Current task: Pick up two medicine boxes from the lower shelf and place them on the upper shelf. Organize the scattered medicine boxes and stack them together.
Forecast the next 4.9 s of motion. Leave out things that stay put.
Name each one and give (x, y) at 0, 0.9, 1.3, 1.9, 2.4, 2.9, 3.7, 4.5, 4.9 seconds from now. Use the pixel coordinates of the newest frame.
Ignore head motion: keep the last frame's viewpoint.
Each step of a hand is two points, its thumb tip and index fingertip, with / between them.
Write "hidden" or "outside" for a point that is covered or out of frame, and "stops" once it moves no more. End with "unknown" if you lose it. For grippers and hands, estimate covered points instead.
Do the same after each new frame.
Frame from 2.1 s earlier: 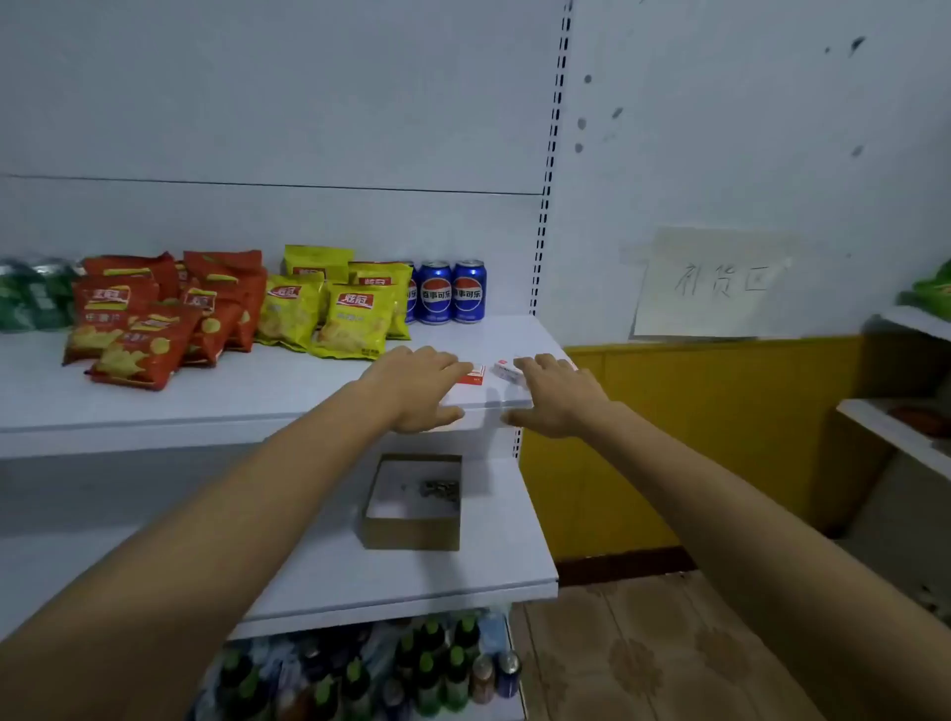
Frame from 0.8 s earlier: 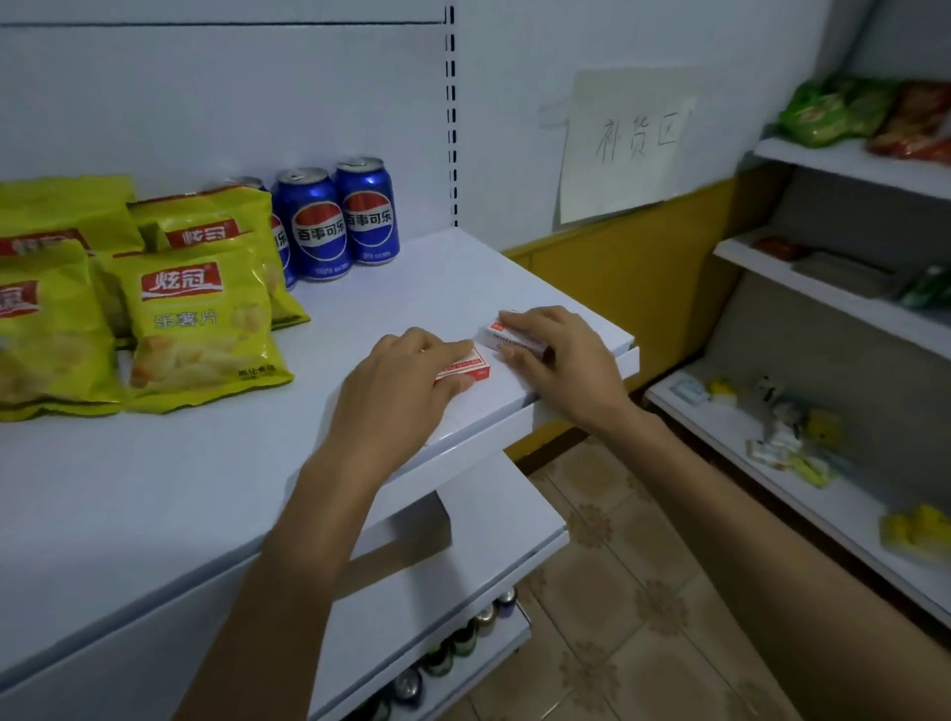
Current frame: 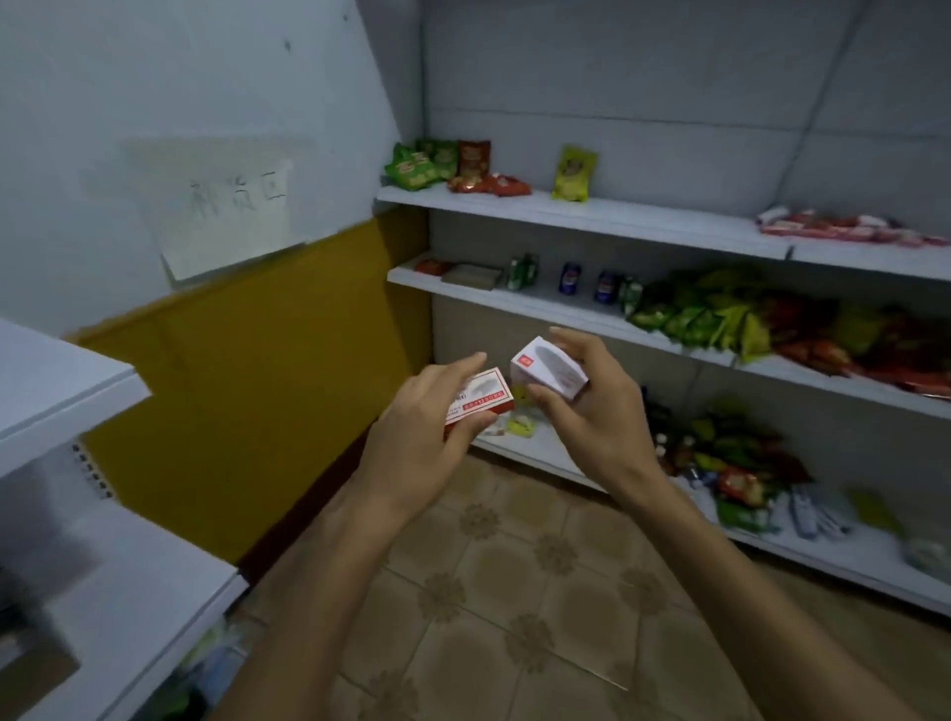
flat red and white printed box: (478, 395) (767, 298) (825, 281) (896, 252) (873, 241) (852, 242) (856, 253) outside outside
white box with red logo: (550, 367) (842, 296) (884, 289) outside (928, 233) (896, 229) (899, 246) outside outside
left hand: (493, 407)/(486, 345) (785, 300)/(782, 278) (840, 280)/(843, 260) (918, 248)/(912, 234) (892, 235)/(887, 222) (871, 237)/(867, 224) (883, 245)/(874, 228) outside outside
right hand: (528, 382)/(546, 334) (821, 296)/(854, 272) (866, 287)/(894, 273) (946, 241)/outside (920, 232)/(927, 224) (885, 225)/(893, 221) (889, 247)/(890, 235) outside outside

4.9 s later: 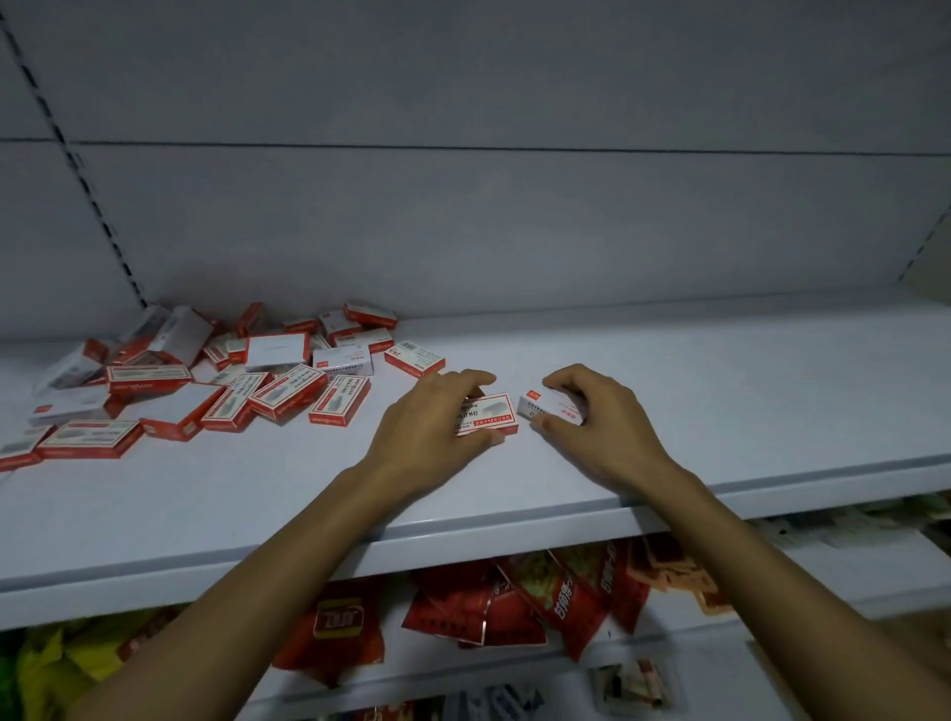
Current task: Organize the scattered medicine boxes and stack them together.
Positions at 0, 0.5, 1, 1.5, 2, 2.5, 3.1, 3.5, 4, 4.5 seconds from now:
flat red and white printed box: (486, 416) (468, 417) (464, 416) (476, 424) (488, 433) (466, 435) stops
white box with red logo: (550, 406) (537, 365) (503, 331) (493, 336) (507, 338) stops
flat red and white printed box: (415, 358) (415, 358) (415, 358) (415, 358) (415, 358) (405, 353) (405, 363) (417, 388) (491, 461) (478, 472)
left hand: (507, 427)/(495, 368) (490, 420)/(470, 378) (483, 419)/(470, 383) (497, 429)/(488, 387) (509, 435)/(502, 400) (403, 415)/(397, 384) (368, 402)/(372, 373) (373, 421)/(380, 383) (441, 446)/(439, 410) (393, 428)/(372, 390)
right hand: (532, 412)/(541, 379) (529, 373)/(536, 345) (498, 338)/(505, 315) (485, 346)/(492, 323) (488, 376)/(484, 364) (393, 356)/(398, 332) (394, 362)/(396, 341) (401, 403)/(400, 358) (474, 480)/(468, 432) (468, 482)/(457, 459)

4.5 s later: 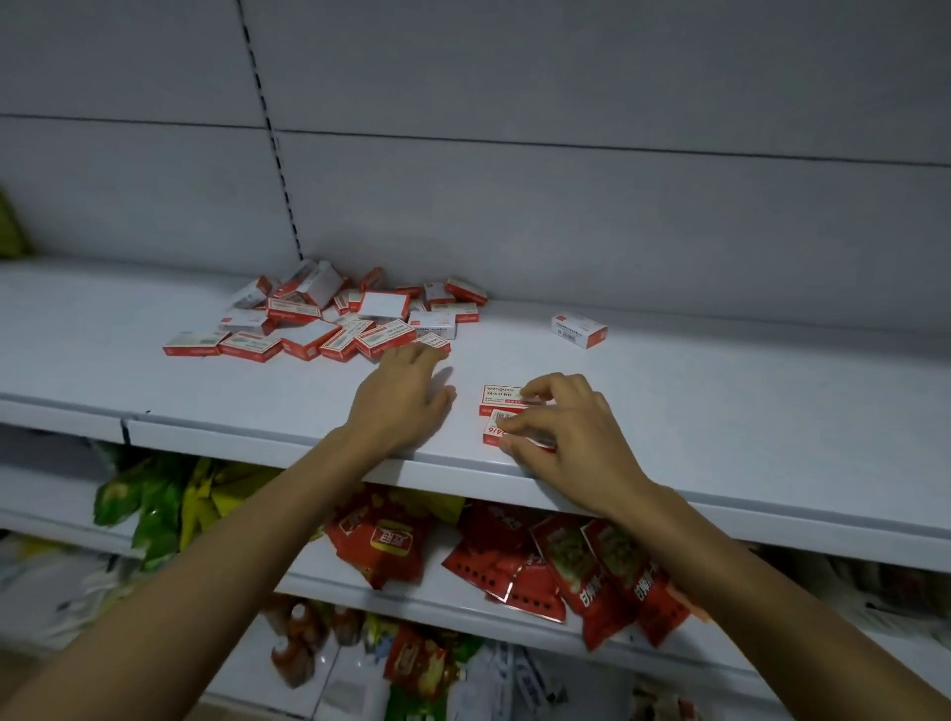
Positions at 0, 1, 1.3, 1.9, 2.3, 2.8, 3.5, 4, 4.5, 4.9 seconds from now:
flat red and white printed box: (432, 345) (458, 402) (450, 418) (468, 426) (481, 396) (522, 403) (393, 375) stops
flat red and white printed box: (386, 337) (386, 337) (386, 337) (386, 337) (386, 337) (386, 337) (392, 335) (396, 333) (486, 300) (545, 323)
white box with red logo: (432, 323) (432, 323) (432, 323) (432, 323) (432, 323) (432, 323) (428, 324) (428, 326) (557, 299) (569, 320)
left hand: (455, 381)/(446, 348) (454, 423)/(450, 350) (446, 432)/(451, 382) (502, 453)/(512, 378) (495, 410)/(502, 377) (535, 431)/(539, 377) (381, 313)/(380, 293) (399, 335)/(399, 307) (487, 310)/(492, 281) (558, 331)/(554, 297)
right hand: (501, 434)/(500, 416) (482, 333)/(482, 315) (451, 332)/(452, 321) (427, 313)/(430, 300) (458, 310)/(458, 299) (495, 334)/(494, 323) (415, 329)/(431, 285) (408, 328)/(424, 305) (538, 300)/(554, 278) (556, 331)/(566, 303)

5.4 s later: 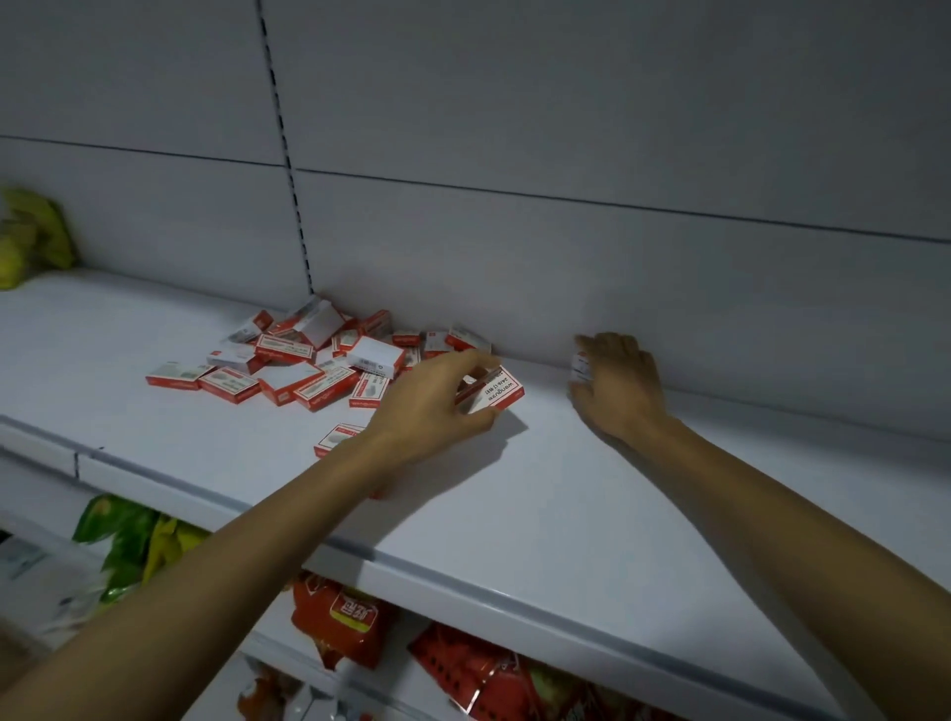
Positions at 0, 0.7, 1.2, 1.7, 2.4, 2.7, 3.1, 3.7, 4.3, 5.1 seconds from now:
flat red and white printed box: (493, 391) (431, 467) (411, 462) (444, 455) (398, 436) (386, 438) (380, 430) stops
flat red and white printed box: (442, 372) (442, 372) (444, 377) (445, 389) (439, 429) (418, 429) (436, 434) stops
white box with red ends: (376, 357) (376, 357) (376, 357) (376, 357) (376, 357) (376, 357) (372, 356) (411, 328) (484, 339) (655, 390)
flat red and white printed box: (370, 389) (370, 389) (370, 389) (370, 389) (370, 389) (370, 389) (380, 394) (399, 363) (419, 332) (602, 441)
left hand: (498, 407)/(499, 357) (440, 477)/(438, 443) (429, 483)/(422, 412) (448, 467)/(446, 417) (406, 421)/(415, 407) (383, 423)/(398, 409) (366, 383)/(372, 387) (388, 379)/(388, 365) (422, 344)/(426, 309) (625, 460)/(597, 394)
right hand: (577, 382)/(581, 341) (440, 406)/(445, 384) (429, 386)/(445, 348) (438, 389)/(443, 377) (413, 439)/(432, 417) (405, 429)/(424, 429) (369, 353)/(375, 329) (392, 338)/(403, 295) (464, 343)/(477, 312) (643, 403)/(666, 376)

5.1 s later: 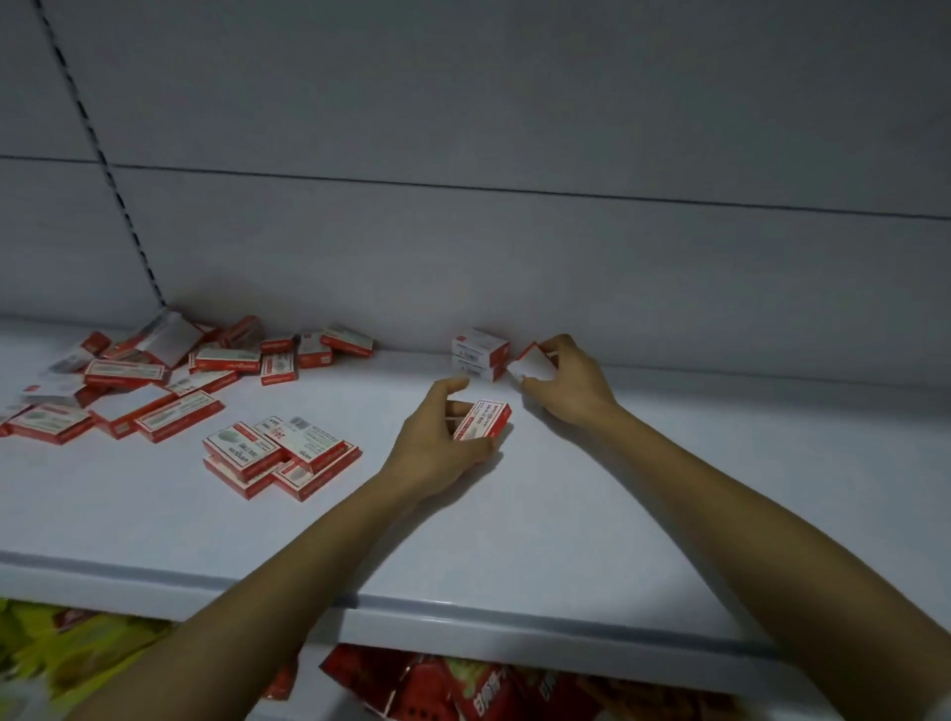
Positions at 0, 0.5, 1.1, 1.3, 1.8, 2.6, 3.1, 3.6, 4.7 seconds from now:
white box with red ends: (532, 364) (510, 368) (521, 375) stops
flat red and white printed box: (481, 421) (477, 419) (464, 429) (397, 438) (325, 496) stops
flat red and white printed box: (178, 415) (178, 415) (178, 415) (178, 415) (178, 415) (197, 410) (224, 411) (225, 412) (281, 397)
flat red and white printed box: (278, 366) (278, 366) (278, 366) (278, 366) (278, 366) hidden hidden (262, 385) (306, 385)
left hand: (500, 436)/(471, 376) (495, 430)/(466, 373) (483, 436)/(465, 377) (406, 457)/(378, 393) (290, 454)/(280, 421) (175, 405)/(185, 380) (202, 413)/(214, 385) (199, 410)/(209, 381) (277, 411)/(268, 371)
right hand: (520, 378)/(540, 349) (499, 379)/(501, 358) (456, 416)/(450, 402) (396, 428)/(401, 415) (312, 460)/(346, 436) (222, 374)/(242, 364) (243, 363)/(257, 349) (250, 396)/(277, 375) (302, 386)/(317, 363)

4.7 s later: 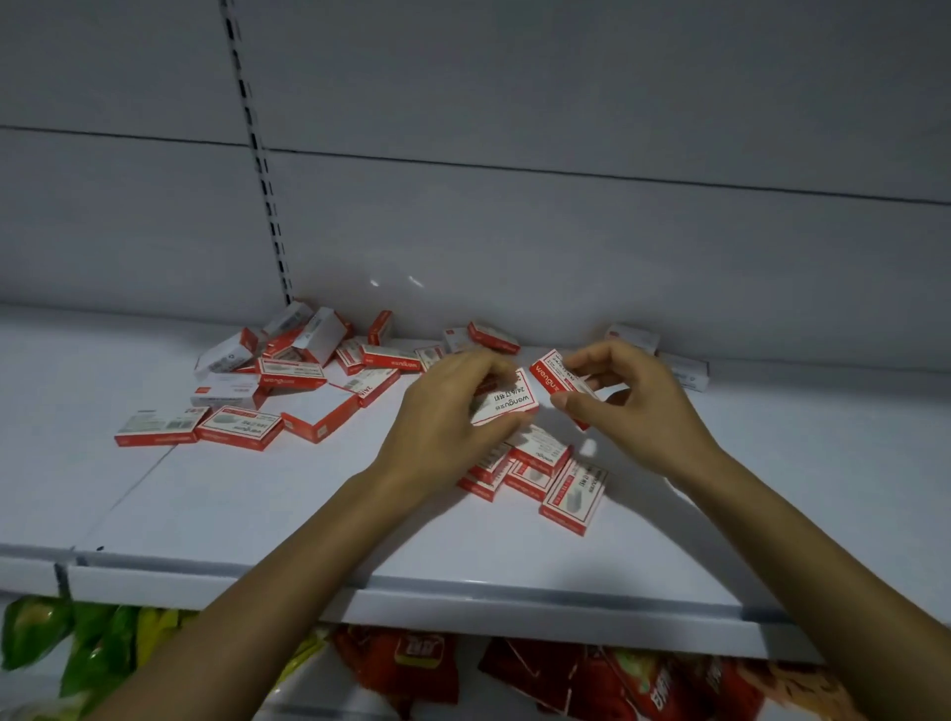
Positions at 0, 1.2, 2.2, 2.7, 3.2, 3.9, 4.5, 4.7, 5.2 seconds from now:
flat red and white printed box: (504, 398) (673, 513) hidden hidden hidden hidden (468, 502) (468, 502) hidden
flat red and white printed box: (563, 387) (720, 482) hidden hidden hidden (448, 455) (448, 455) (448, 455) hidden
white box with red sides: (319, 412) (319, 412) (319, 412) (330, 410) (340, 407) (182, 377) (187, 387) (206, 387) (403, 382)
white box with barcode: (321, 334) (321, 334) (321, 334) (321, 334) (321, 334) (322, 324) (321, 331) (323, 324) (468, 321)
left hand: (534, 414)/(519, 372) (702, 514)/(613, 414) (464, 573)/(450, 464) (330, 484)/(319, 400) (352, 411)/(331, 368) (199, 384)/(194, 323) (199, 402)/(207, 345) (224, 401)/(227, 342) (414, 404)/(423, 344)
right hand: (552, 388)/(563, 363) (700, 496)/(695, 451) (532, 488)/(541, 443) (369, 405)/(381, 372) (325, 362)/(337, 335) (286, 328)/(327, 311) (306, 319)/(324, 298) (310, 316)/(324, 286) (458, 312)/(472, 280)

